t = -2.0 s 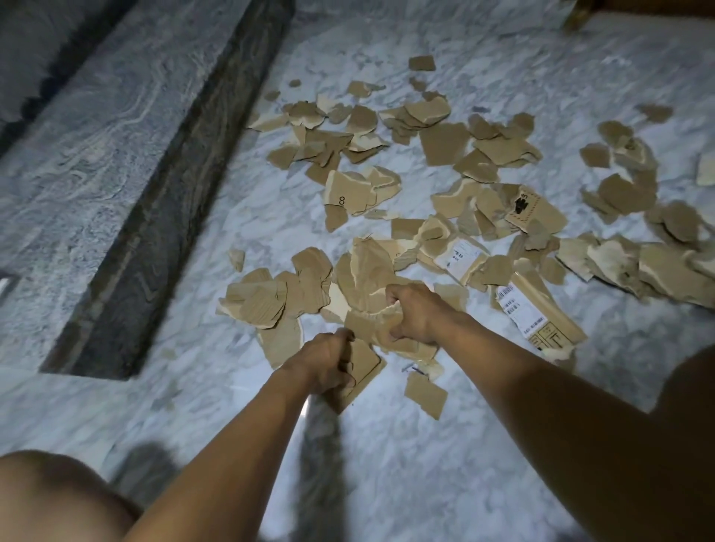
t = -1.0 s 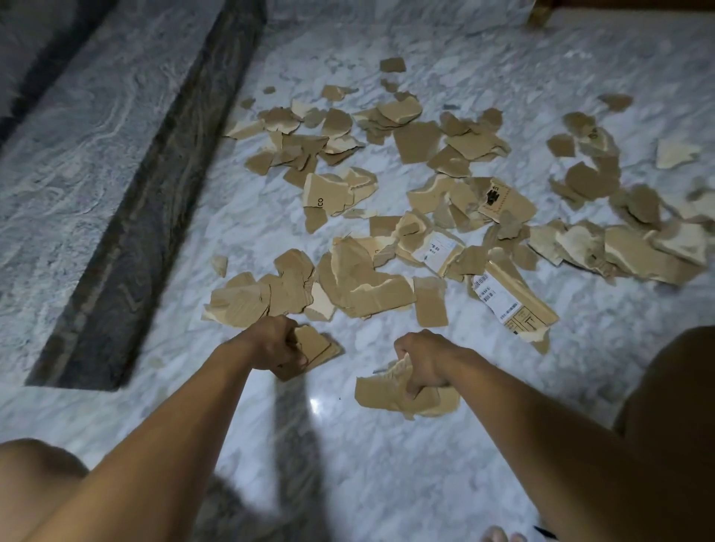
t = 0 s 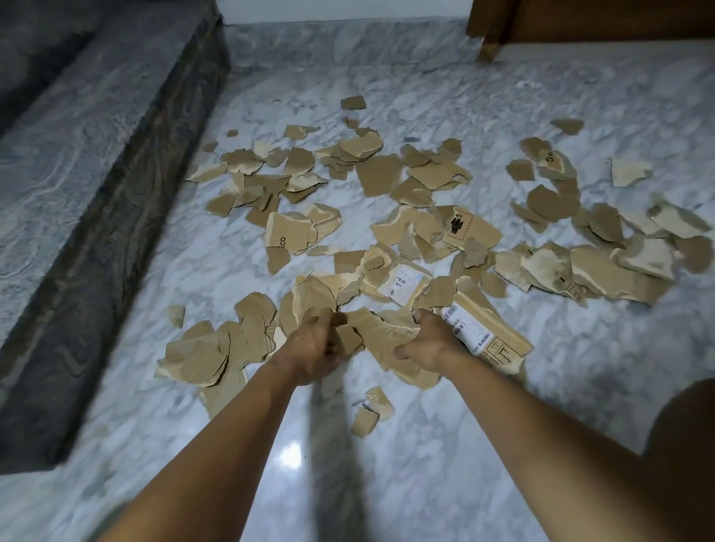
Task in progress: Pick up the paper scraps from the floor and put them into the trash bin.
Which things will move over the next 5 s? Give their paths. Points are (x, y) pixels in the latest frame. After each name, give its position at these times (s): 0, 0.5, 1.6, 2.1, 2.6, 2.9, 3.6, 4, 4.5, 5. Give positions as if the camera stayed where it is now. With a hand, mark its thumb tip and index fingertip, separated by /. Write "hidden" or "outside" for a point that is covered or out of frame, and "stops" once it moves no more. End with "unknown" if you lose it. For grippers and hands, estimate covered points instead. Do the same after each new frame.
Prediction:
bunch of brown cardboard scraps: (342, 339) (292, 342) (332, 324) (332, 342) (205, 370) (218, 364) (211, 340) (311, 317) (387, 313) (366, 327)
bunch of brown cardboard scraps: (394, 344) (383, 389) (457, 325) (458, 334) (345, 356) (332, 367) (462, 332) (487, 340) (474, 329) (465, 354)
left hand: (338, 357)/(337, 323) (289, 359)/(274, 351) (322, 346)/(322, 330) (325, 365)/(324, 347) (201, 391)/(191, 372) (223, 382)/(206, 369) (212, 355)/(190, 322) (313, 329)/(307, 323) (388, 325)/(386, 315) (366, 345)/(361, 338)
right hand: (393, 351)/(413, 317) (390, 401)/(398, 365) (452, 336)/(477, 300) (453, 362)/(460, 309) (354, 369)/(351, 326) (346, 379)/(350, 354) (461, 361)/(481, 334) (487, 368)/(500, 344) (484, 369)/(488, 335) (481, 379)/(482, 344)

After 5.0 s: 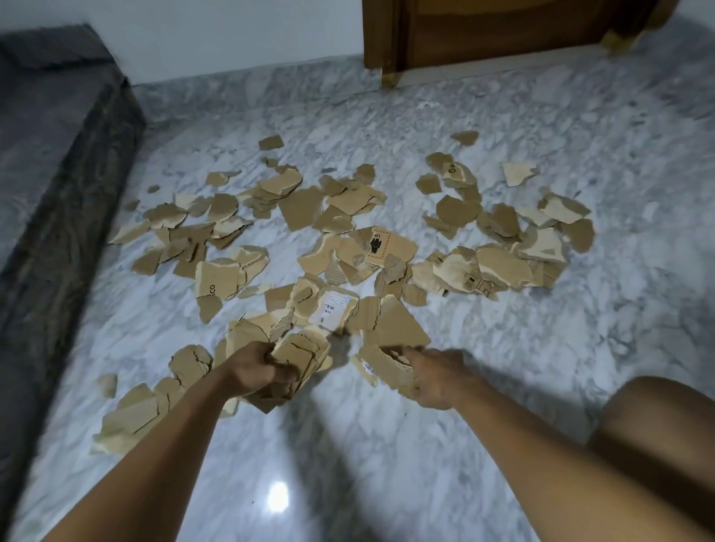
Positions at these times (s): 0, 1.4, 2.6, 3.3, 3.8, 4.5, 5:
bunch of brown cardboard scraps: (293, 361) (263, 346) (307, 307) outside hidden hidden hidden
bunch of brown cardboard scraps: (391, 367) (339, 356) (345, 304) outside hidden hidden hidden
left hand: (294, 379)/(290, 373) (265, 359)/(256, 357) (301, 318)/(300, 319) outside unknown
right hand: (406, 388)/(406, 354) (347, 381)/(346, 339) (323, 309)/(325, 310) outside unknown

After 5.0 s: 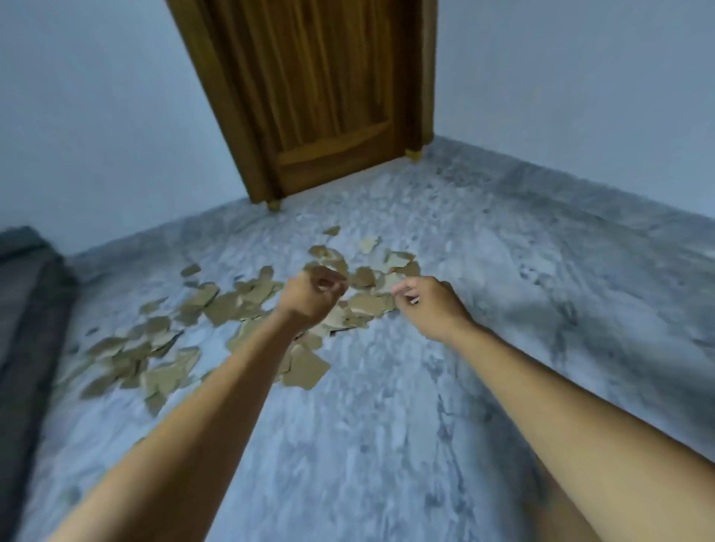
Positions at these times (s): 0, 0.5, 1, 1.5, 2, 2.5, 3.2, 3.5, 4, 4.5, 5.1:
bunch of torn cardboard pieces: (91, 509) (91, 509) (84, 518) (114, 538) outside (113, 532) (64, 516) (90, 495) (85, 519) (166, 470) (148, 456)
bunch of torn cardboard pieces: hidden (118, 536) (118, 536) (151, 527) (138, 536) (116, 497) (129, 459) (137, 452) (121, 430) (234, 424) (185, 398)
left hand: (345, 284)/(345, 283) (87, 422)/(92, 423) (75, 517)/(58, 521) (112, 528)/(86, 541) outside (113, 537)/(104, 525) (65, 514)/(53, 516) (85, 499)/(76, 502) (94, 509)/(83, 514) (165, 474)/(161, 456) (152, 457)/(145, 453)
right hand: (397, 296)/(389, 297) (151, 412)/(141, 415) outside/(136, 494) (159, 527)/(158, 495) (150, 540)/(154, 510) (129, 492)/(129, 476) (122, 474)/(136, 440) (127, 457)/(146, 426) (106, 442)/(122, 411) (237, 420)/(222, 416) (196, 402)/(193, 379)

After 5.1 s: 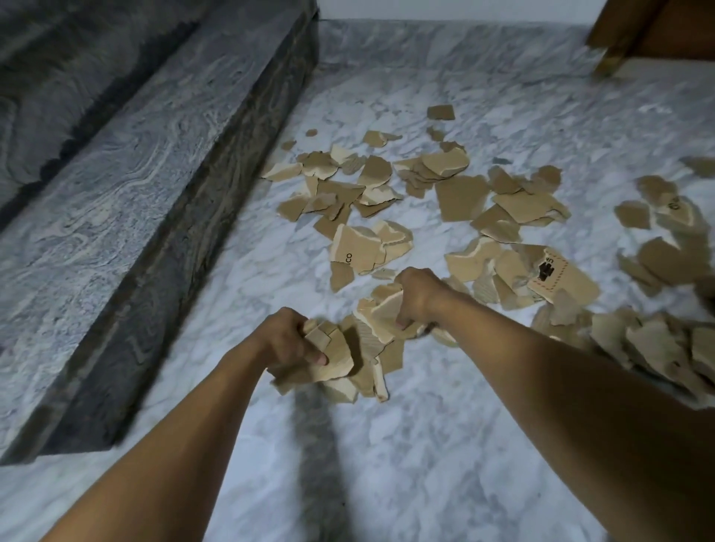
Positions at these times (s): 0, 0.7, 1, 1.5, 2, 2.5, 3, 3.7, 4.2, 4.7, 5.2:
bunch of torn cardboard pieces: (320, 354) (334, 339) (367, 353) (317, 311) (318, 377) (334, 365) (459, 348) (482, 351) (456, 334) (433, 347) (404, 328)
bunch of torn cardboard pieces: (387, 311) (418, 287) (434, 371) (417, 332) (335, 325) (432, 335) (546, 377) (584, 358) (629, 386) (569, 412) (530, 387)
left hand: (324, 364)/(318, 345) (339, 345)/(330, 326) (359, 356)/(356, 329) (320, 315)/(318, 291) (313, 381)/(312, 351) (331, 359)/(343, 342) (460, 350)/(467, 316) (487, 353)/(494, 309) (465, 342)/(458, 323) (439, 358)/(434, 332) (409, 337)/(405, 313)
right hand: (398, 329)/(401, 287) (410, 301)/(432, 265) (449, 380)/(439, 348) (417, 357)/(427, 325) (353, 338)/(348, 311) (430, 359)/(447, 324) (534, 401)/(570, 368) (586, 383)/(596, 326) (619, 408)/(637, 361) (567, 427)/(573, 373) (530, 405)/(536, 341)

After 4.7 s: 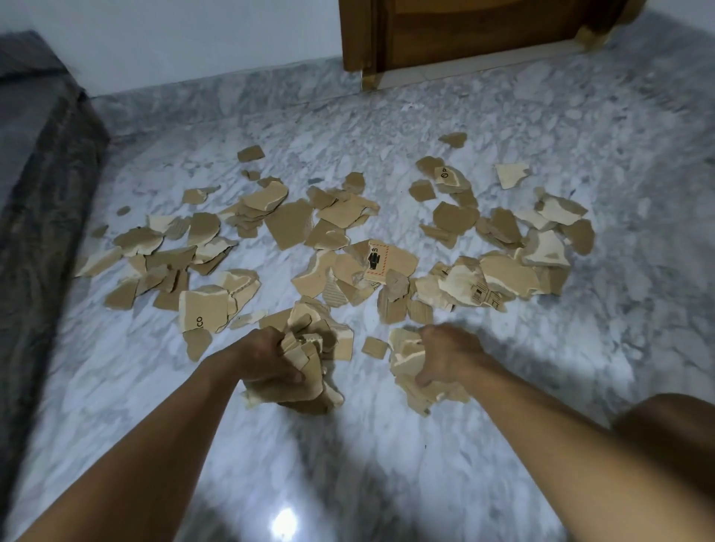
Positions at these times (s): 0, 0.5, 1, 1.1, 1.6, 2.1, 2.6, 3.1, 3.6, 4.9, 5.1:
bunch of torn cardboard pieces: (296, 371) (266, 367) (272, 375) (276, 376) (266, 366) (312, 349) (295, 360) (241, 386) (255, 370) (309, 349) (308, 351)
bunch of torn cardboard pieces: (419, 369) (390, 362) (393, 373) (391, 374) (373, 354) (361, 356) (380, 362) (316, 341) (331, 347) (366, 354) (365, 356)
left hand: (303, 379)/(294, 356) (273, 372)/(263, 352) (275, 379)/(268, 358) (278, 383)/(268, 361) (269, 375)/(268, 354) (315, 350)/(314, 321) (292, 364)/(303, 326) (238, 392)/(242, 373) (254, 375)/(258, 358) (313, 354)/(309, 318) (308, 351)/(302, 321)
right hand: (419, 382)/(413, 335) (394, 378)/(383, 322) (398, 391)/(389, 340) (393, 396)/(381, 335) (374, 369)/(384, 341) (360, 378)/(365, 319) (389, 382)/(388, 342) (334, 363)/(341, 328) (343, 371)/(347, 317) (379, 371)/(374, 334) (376, 372)/(377, 341)

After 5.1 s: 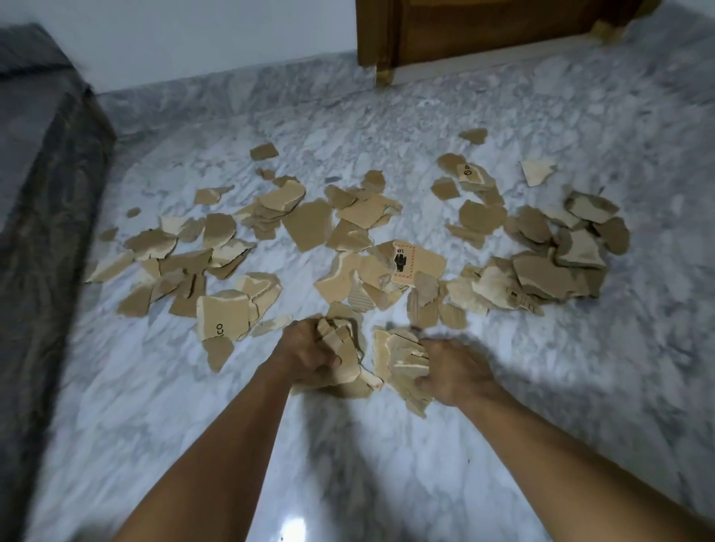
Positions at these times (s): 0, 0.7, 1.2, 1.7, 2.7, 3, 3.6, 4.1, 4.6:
bunch of torn cardboard pieces: (338, 360) (329, 362) (361, 355) outside hidden hidden hidden hidden hidden
bunch of torn cardboard pieces: (401, 364) (403, 364) (449, 345) hidden hidden hidden hidden hidden hidden
left hand: (338, 359)/(329, 328) (327, 368)/(319, 348) (367, 354)/(360, 340) outside unknown
right hand: (413, 382)/(411, 348) (415, 384)/(415, 349) (429, 350)/(452, 331) outside unknown

